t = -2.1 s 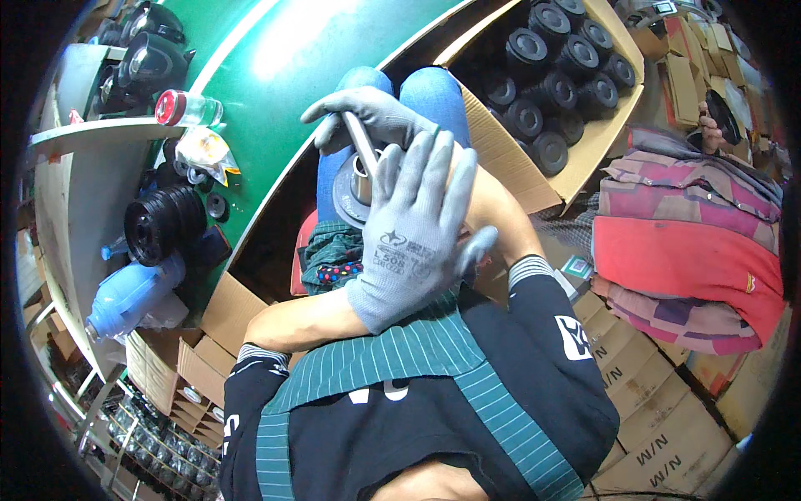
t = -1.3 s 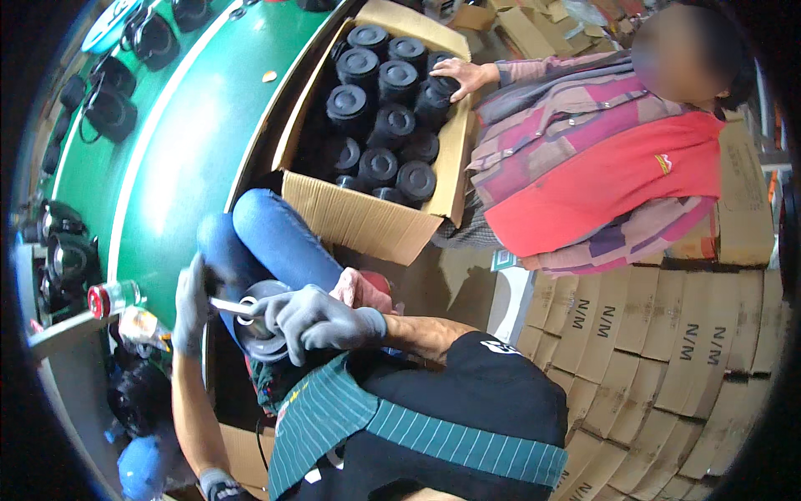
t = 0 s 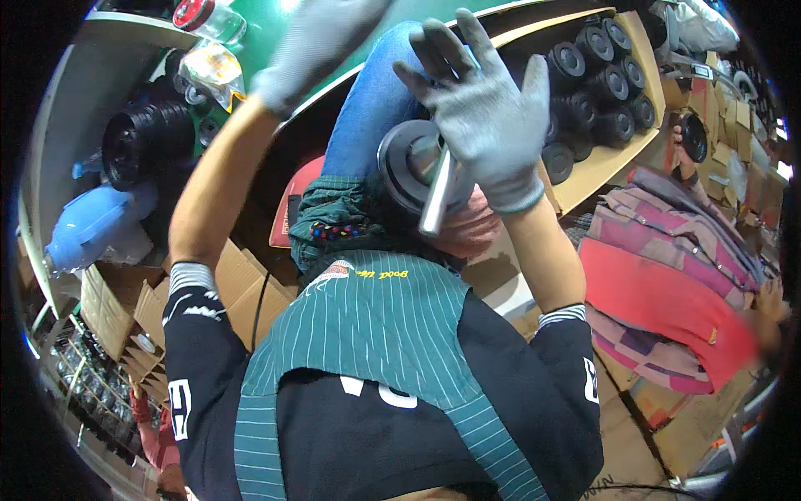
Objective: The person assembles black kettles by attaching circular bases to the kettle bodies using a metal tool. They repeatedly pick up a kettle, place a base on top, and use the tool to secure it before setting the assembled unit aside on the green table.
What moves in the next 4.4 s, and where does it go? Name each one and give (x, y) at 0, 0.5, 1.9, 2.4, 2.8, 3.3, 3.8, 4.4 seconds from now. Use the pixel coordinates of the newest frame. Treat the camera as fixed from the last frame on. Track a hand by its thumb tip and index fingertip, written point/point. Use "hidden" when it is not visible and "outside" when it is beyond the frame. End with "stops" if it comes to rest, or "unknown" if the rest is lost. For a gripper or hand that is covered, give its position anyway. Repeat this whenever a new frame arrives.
metal T-handle wrench: (441, 182) (443, 165) (419, 150) (389, 91) (280, 30) (291, 28) stops
black kettle: (411, 175) (411, 175) (411, 175) (411, 175) (416, 171) (460, 78) outside outside
left hand: outside (429, 129)/(402, 122) (398, 114)/(388, 103) (343, 87)/(336, 93) (278, 47)/(268, 59) (337, 120)/(317, 66) outside unknown
right hand: (538, 54)/(463, 16) (480, 14)/(397, 1) (514, 184)/(496, 215) (457, 151)/(469, 100) (392, 201)/(429, 129) (571, 110)/(533, 68) outside outside

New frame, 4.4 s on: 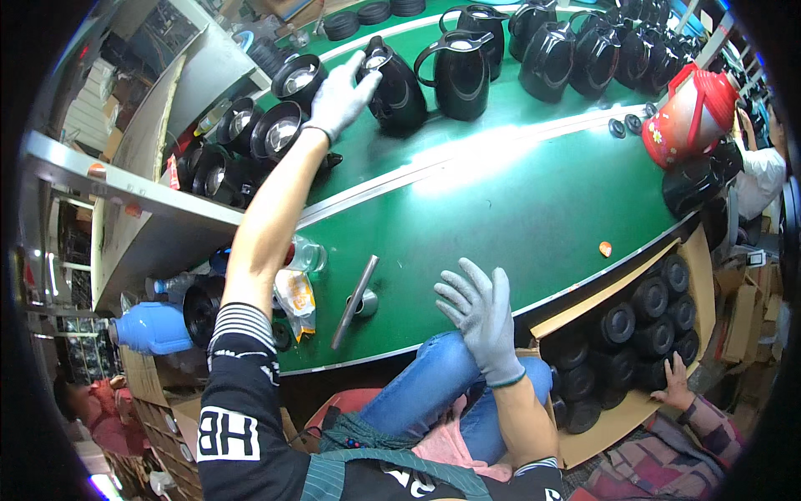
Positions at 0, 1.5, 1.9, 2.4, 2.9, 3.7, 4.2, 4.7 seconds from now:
black kettle: (283, 134) (416, 406) (400, 375) (383, 336) (397, 340) (417, 414) (395, 459) (388, 451)
round black kettle base: hidden (620, 339) (620, 339) (618, 324) (620, 320) (469, 480) outside outside
left hand: (379, 78)/(359, 57) (320, 413)/(340, 418) (367, 407)/(368, 379) (388, 383)/(397, 353) (392, 377)/(402, 348) (393, 405)/(419, 381) (361, 433)/(369, 411) (365, 415)/(378, 387)
right hand: (502, 271)/(461, 261) (435, 489)/(455, 486) (456, 488)/(473, 464) (598, 324)/(627, 324) (601, 320)/(629, 314) (449, 487)/(490, 445) (461, 492)/(500, 435) (445, 490)/(487, 444)

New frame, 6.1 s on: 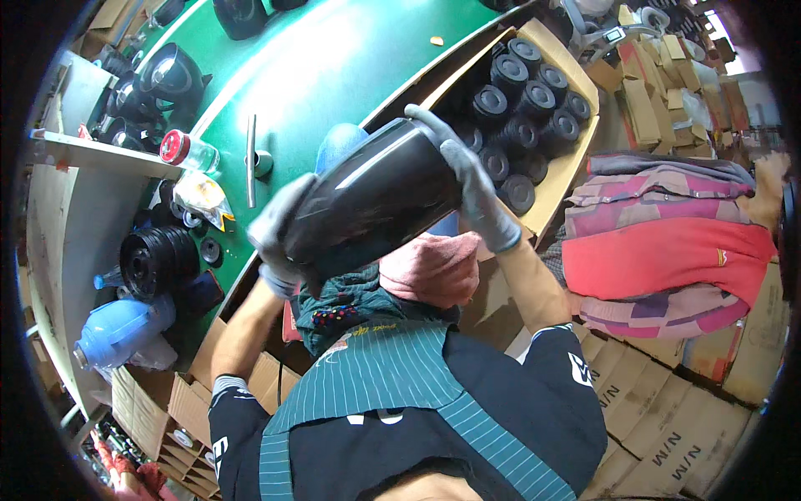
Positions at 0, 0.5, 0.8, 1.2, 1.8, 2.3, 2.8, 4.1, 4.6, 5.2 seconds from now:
metal T-handle wrench: (254, 162) (257, 151) (381, 171) (386, 163) (403, 179) (379, 209) (412, 226) (375, 184) (389, 208) (386, 205)
black kettle: (369, 203) (384, 232) (388, 252) stops
round black kettle base: (441, 160) (383, 200) (388, 232) stops
left hand: (327, 216)/(310, 179) (267, 158)/(250, 144) (349, 181)/(361, 154) (405, 207)/(376, 163) (419, 245)/(406, 185) (375, 119)/(403, 157) (501, 171)/(496, 192) (392, 211)/(347, 204) (396, 213)/(358, 217) (390, 153)/(382, 175)
right hand: (446, 139)/(408, 112) (413, 160)/(391, 137) (469, 134)/(419, 117) (384, 106)/(358, 101) (369, 156)/(392, 157) (427, 289)/(434, 285) (358, 319)/(353, 301) (410, 122)/(389, 123) (442, 157)/(436, 178) (444, 259)/(452, 267)

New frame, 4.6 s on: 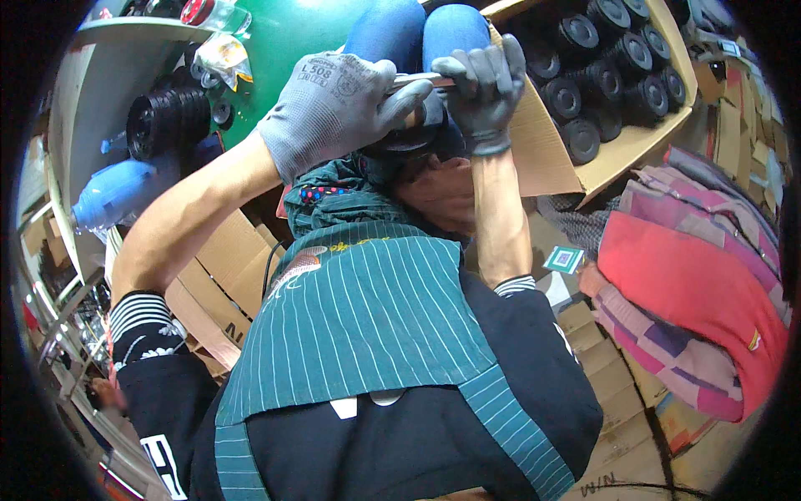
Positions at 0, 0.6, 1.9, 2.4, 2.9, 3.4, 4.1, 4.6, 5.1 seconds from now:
metal T-handle wrench: (413, 85) (403, 75) outside (284, 5) stops
black kettle: (400, 150) (400, 150) (405, 119) outside outside outside stops
black kettle: outside outside outside outside outside outside outside outside (356, 46)
round black kettle base: (413, 123) (413, 123) (411, 82) outside hidden hidden hidden hidden hidden
left hand: (419, 92)/(373, 88) (428, 18)/(415, 46) (300, 7)/(284, 1) (358, 19)/outside outside unknown
right hand: (500, 48)/(487, 70) (456, 162)/(469, 179) (403, 138)/(433, 64) outside outside outside outside (361, 32)/outside (394, 95)/(451, 38)

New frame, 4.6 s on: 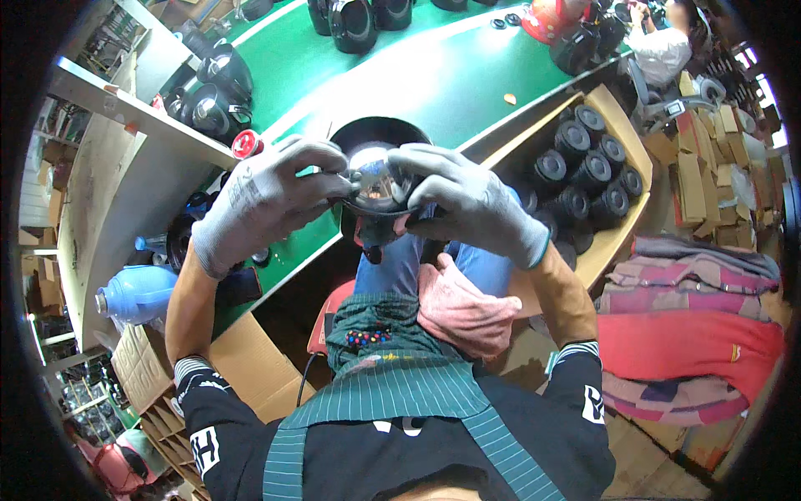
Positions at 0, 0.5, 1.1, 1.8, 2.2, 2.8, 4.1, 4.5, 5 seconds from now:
black kettle: (379, 182) (409, 228) (362, 226) (399, 232) (397, 259) (401, 256) (397, 257) (408, 263) (426, 284)
round black kettle base: hidden (582, 239) (541, 227) (484, 217) (461, 260) (479, 255) (472, 260) (495, 263) (432, 258)
left hand: (314, 202)/(336, 179) (344, 237)/(331, 193) (372, 217)/(359, 198) (384, 236)/(389, 209) (338, 221)/(388, 223) (361, 239)/(372, 222) (346, 252)/(358, 234) (357, 244)/(365, 220) (359, 254)/(364, 231)
right hand: (418, 228)/(416, 198) (448, 280)/(480, 238) (523, 225)/(559, 223) (457, 278)/(483, 182) (446, 314)/(461, 223) (472, 289)/(475, 203) (485, 303)/(480, 203) (503, 267)/(479, 228) (434, 279)/(424, 226)

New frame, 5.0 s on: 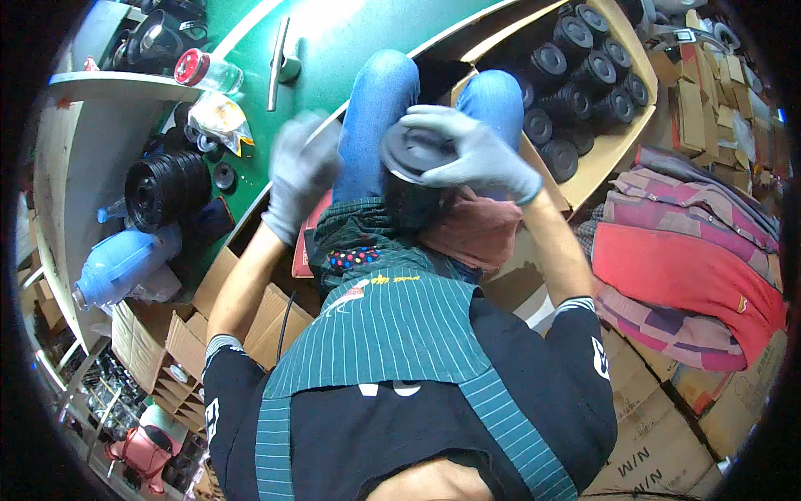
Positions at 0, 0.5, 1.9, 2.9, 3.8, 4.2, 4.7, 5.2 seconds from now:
metal T-handle wrench: (280, 65) (392, 78) (415, 156) hidden (391, 166) (407, 150) (298, 77) (288, 61)
black kettle: (416, 185) (409, 210) (409, 210) (409, 210) (409, 210) (409, 210) (410, 205) (416, 76)
round black kettle base: (421, 153) (408, 192) (408, 192) (408, 192) (408, 192) (408, 192) (412, 173) (497, 37)
left hand: (333, 158)/(336, 130) (356, 104)/(361, 74) (434, 70)/(446, 118) (393, 150)/(376, 127) (384, 166)/(351, 169) (396, 151)/(371, 143) (301, 85)/(290, 103) (349, 162)/(318, 109)
right hand: (425, 178)/(409, 116) (531, 99)/(482, 66) (461, 253)/(463, 251) (459, 47)/(387, 45) (388, 129)/(406, 148) (418, 147)/(427, 133) (407, 221)/(435, 159) (517, 65)/(486, 60)

